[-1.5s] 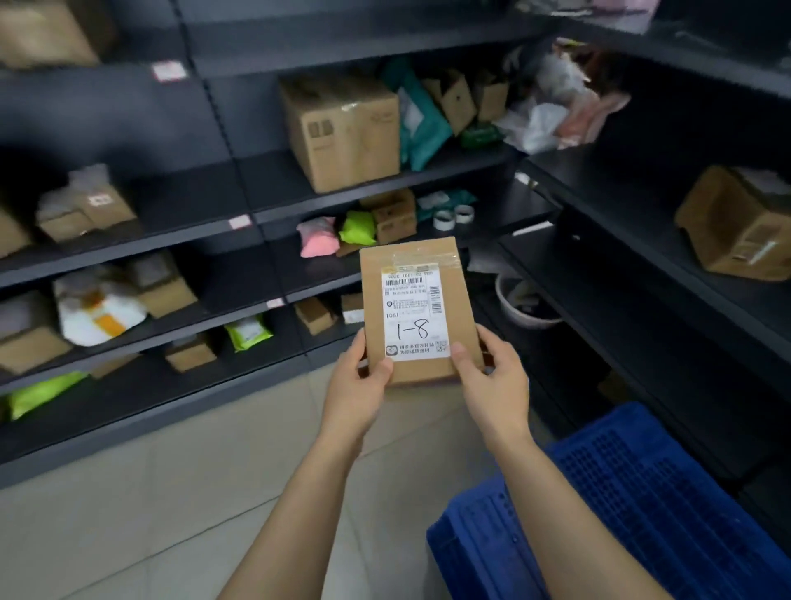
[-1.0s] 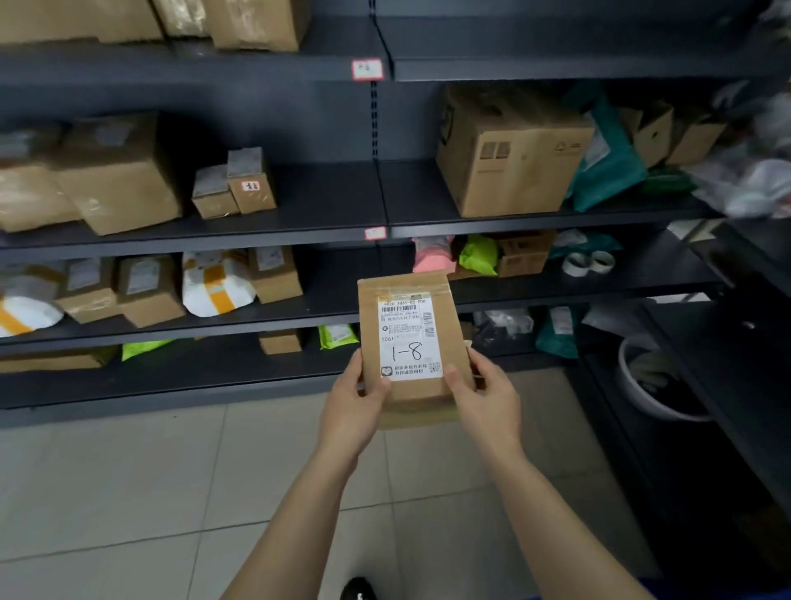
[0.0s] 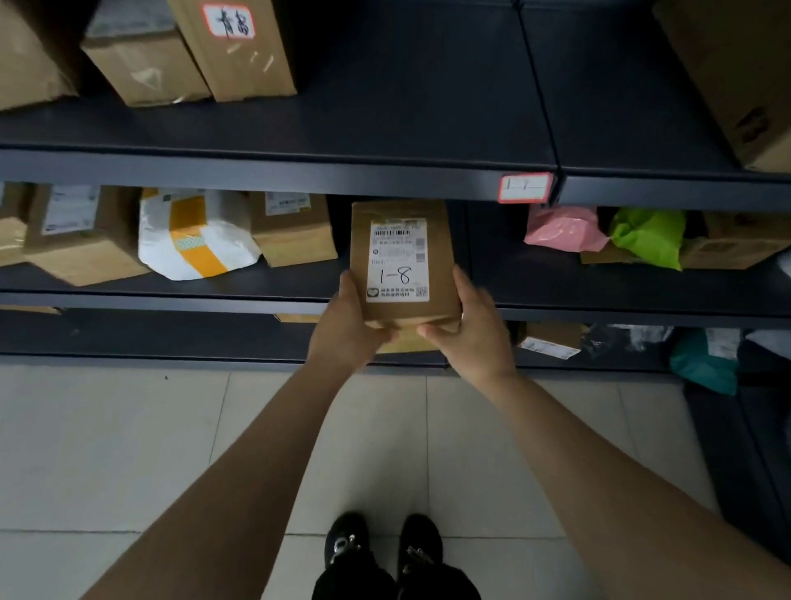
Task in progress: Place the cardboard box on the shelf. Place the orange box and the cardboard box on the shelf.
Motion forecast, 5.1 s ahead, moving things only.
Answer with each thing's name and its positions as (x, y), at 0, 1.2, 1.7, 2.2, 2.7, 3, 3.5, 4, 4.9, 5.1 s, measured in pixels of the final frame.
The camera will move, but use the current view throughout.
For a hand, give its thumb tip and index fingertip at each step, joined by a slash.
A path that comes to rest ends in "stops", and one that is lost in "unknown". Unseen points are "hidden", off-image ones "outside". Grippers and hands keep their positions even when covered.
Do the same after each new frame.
cardboard box marked 1-8: (403, 266) (389, 251) stops
left hand: (396, 336)/(368, 284) (376, 320)/(384, 260) (482, 561)/(559, 491) unknown
right hand: (418, 325)/(450, 260) (463, 338)/(483, 290) outside unknown

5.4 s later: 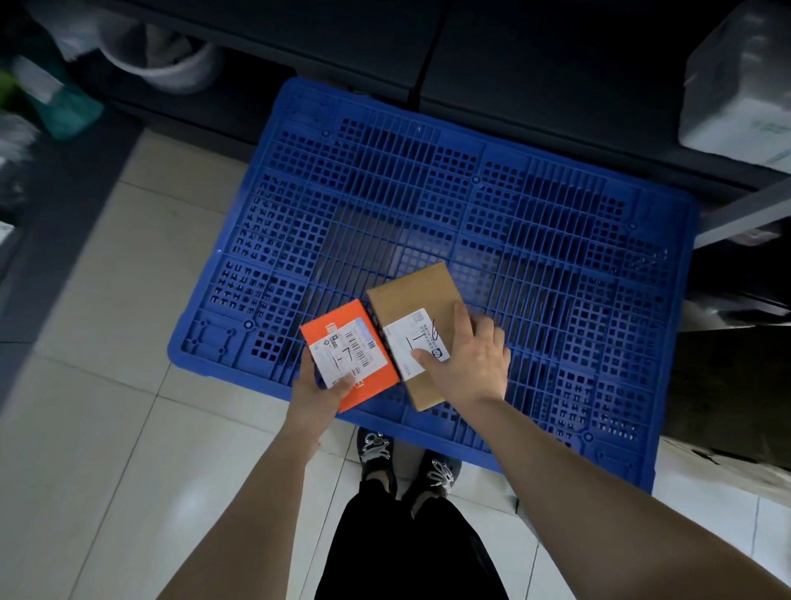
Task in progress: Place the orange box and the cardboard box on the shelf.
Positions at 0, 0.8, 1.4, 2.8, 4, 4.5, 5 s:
orange box: (349, 355) (219, 383) hidden hidden hidden hidden hidden
cardboard box marked 1-6: (423, 333) (321, 310) outside hidden hidden hidden hidden
left hand: (358, 368)/(326, 342) (217, 403)/(186, 370) unknown
right hand: (415, 345)/(462, 297) (368, 316)/(361, 284) outside unknown

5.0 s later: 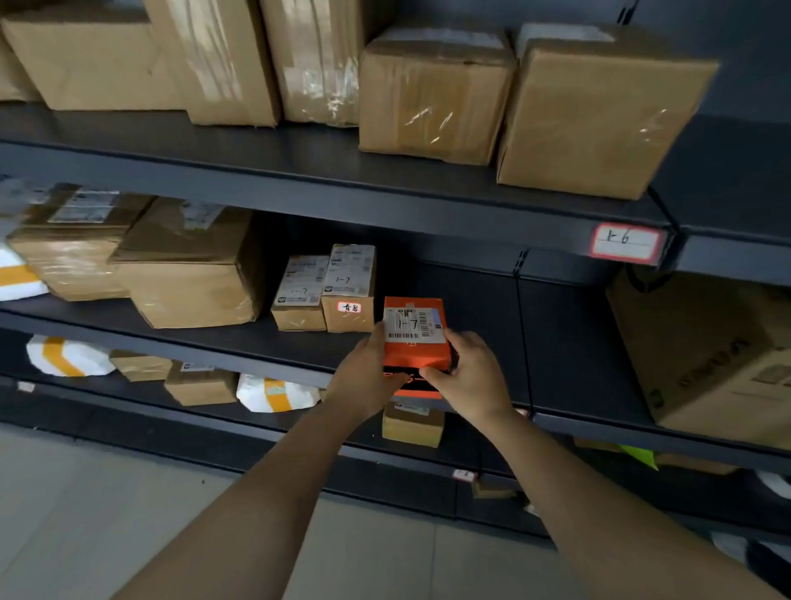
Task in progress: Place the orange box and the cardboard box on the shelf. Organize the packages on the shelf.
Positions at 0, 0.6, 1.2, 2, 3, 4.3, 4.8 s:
orange box: (415, 340) (411, 311) (427, 320) stops
white foam package with yellow tape: (69, 356) (69, 356) (69, 356) (69, 356) (76, 341) (73, 347) (73, 347)
small cardboard box with white label: (141, 365) (141, 365) (141, 365) (141, 365) (169, 336) (169, 338) (167, 319)
brown cardboard box with white label: (201, 384) (201, 384) (201, 384) (201, 384) (201, 384) (188, 372) (203, 367)
white foam package with crossed yellow tape: (277, 393) (277, 393) (277, 393) (277, 393) (277, 393) (277, 393) (257, 371)
left hand: (408, 375)/(392, 323) (354, 354)/(349, 307) (21, 495)/(34, 435) outside (80, 360)/(75, 328) (136, 376)/(139, 344) (188, 390)/(198, 354)
right hand: (421, 367)/(432, 328) (408, 364)/(414, 312) (143, 469)/(157, 418) (56, 427)/(74, 390) (124, 365)/(132, 348) (165, 373)/(186, 352) (226, 384)/(250, 361)

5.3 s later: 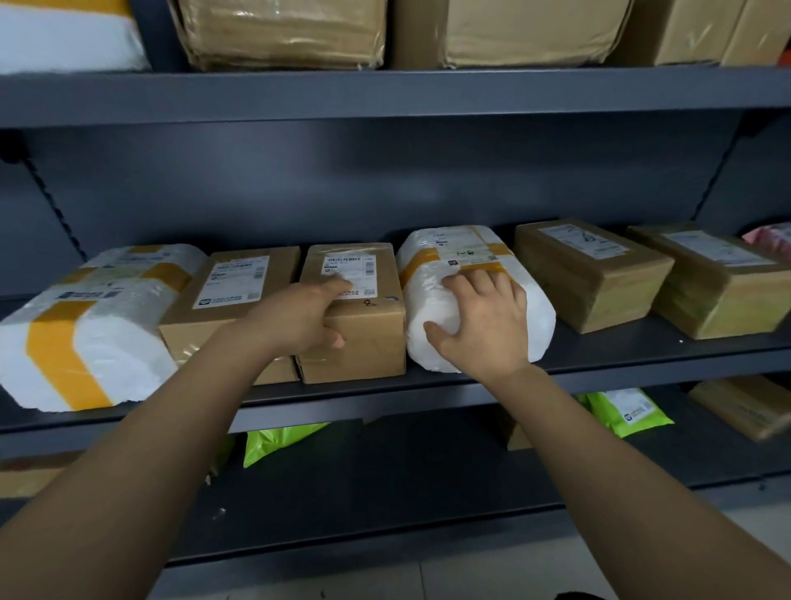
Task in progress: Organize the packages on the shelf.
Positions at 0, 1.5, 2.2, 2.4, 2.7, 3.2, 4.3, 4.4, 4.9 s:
cardboard box marked 1-8: (714, 280) (741, 261) (722, 261) (716, 259) (717, 257) (712, 259) (718, 254) stops
white foam package with crossed yellow tape: (475, 294) (489, 288) stops
cardboard box marked 8: (592, 272) (607, 269) (607, 282) (607, 282) (609, 281) (613, 278) (608, 272) stops
left hand: (343, 342)/(351, 278) (613, 281)/(616, 252) (593, 304)/(605, 266) (590, 303)/(603, 266) (588, 302)/(602, 265) (600, 304)/(600, 251) outside outside outside
right hand: (429, 328)/(449, 292) (698, 292)/(708, 271) (686, 293)/(670, 273) (682, 295)/(667, 274) (680, 294)/(667, 273) (659, 279)/(669, 280) (358, 29)/(366, 45) outside outside

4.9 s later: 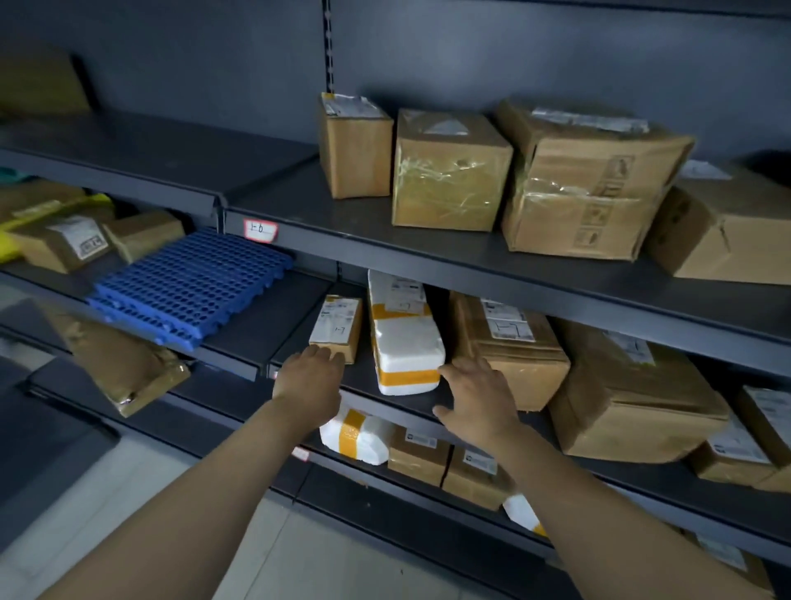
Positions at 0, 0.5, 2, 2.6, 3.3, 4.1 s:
long white foam package with yellow bands: (404, 332) (399, 335) (379, 332) (375, 351) stops
taped cardboard box marked 1-7: (509, 349) (509, 349) (509, 349) (502, 356) (466, 353) (465, 351)
large worn cardboard box: (633, 396) (633, 396) (633, 396) (635, 403) (576, 386) (573, 385)
left hand: (335, 388)/(337, 362) (331, 354)/(340, 322) (315, 335)/(335, 322) (504, 369)/(508, 326) (430, 362)/(459, 333) (429, 357)/(455, 329)
right hand: (431, 400)/(437, 365) (411, 370)/(408, 328) (376, 363)/(392, 327) (557, 380)/(599, 344) (548, 391)/(540, 346) (539, 390)/(539, 345)

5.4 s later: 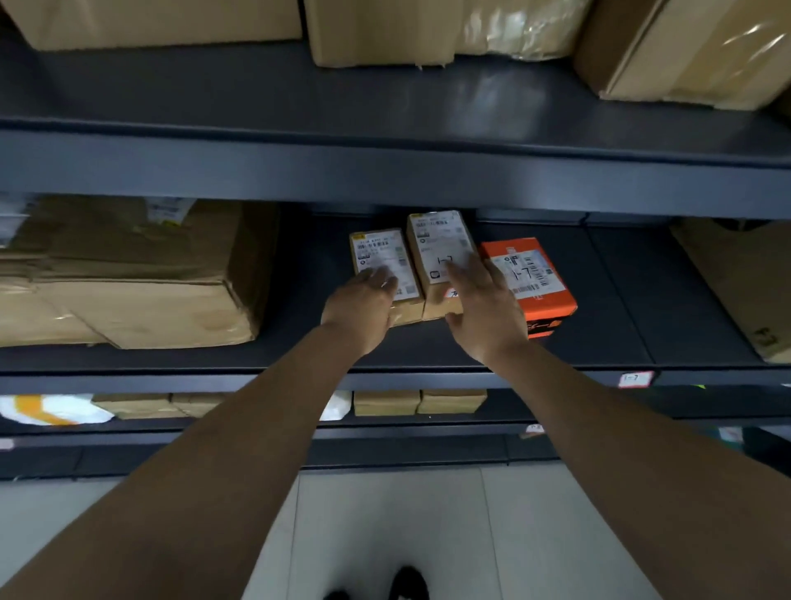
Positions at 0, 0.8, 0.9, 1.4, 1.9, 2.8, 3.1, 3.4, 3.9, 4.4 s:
orange box: (529, 285) (529, 285) (529, 285) (529, 285) (517, 283) (441, 288) (443, 289) (445, 317) stops
small short cardboard box with label: (386, 275) (313, 288) (310, 289) (307, 289) stops
narrow cardboard box with red-edged sticker: (444, 260) (372, 279) (370, 281) (368, 284) (375, 282) (376, 284) (373, 287) (369, 299) stops
left hand: (386, 312)/(391, 276) (291, 314)/(309, 296) (290, 315)/(308, 296) (285, 323)/(305, 302) (372, 319)/(380, 265) (368, 308)/(377, 268) (375, 324)/(378, 265) (348, 344)/(349, 282) (126, 442)/(125, 370) unknown
right hand: (450, 314)/(447, 261) (387, 326)/(374, 294) (385, 328)/(373, 297) (386, 332)/(375, 294) (507, 334)/(527, 269) (446, 326)/(435, 292) (434, 332)/(434, 283) (423, 352)/(426, 298) (342, 428)/(322, 335) outside

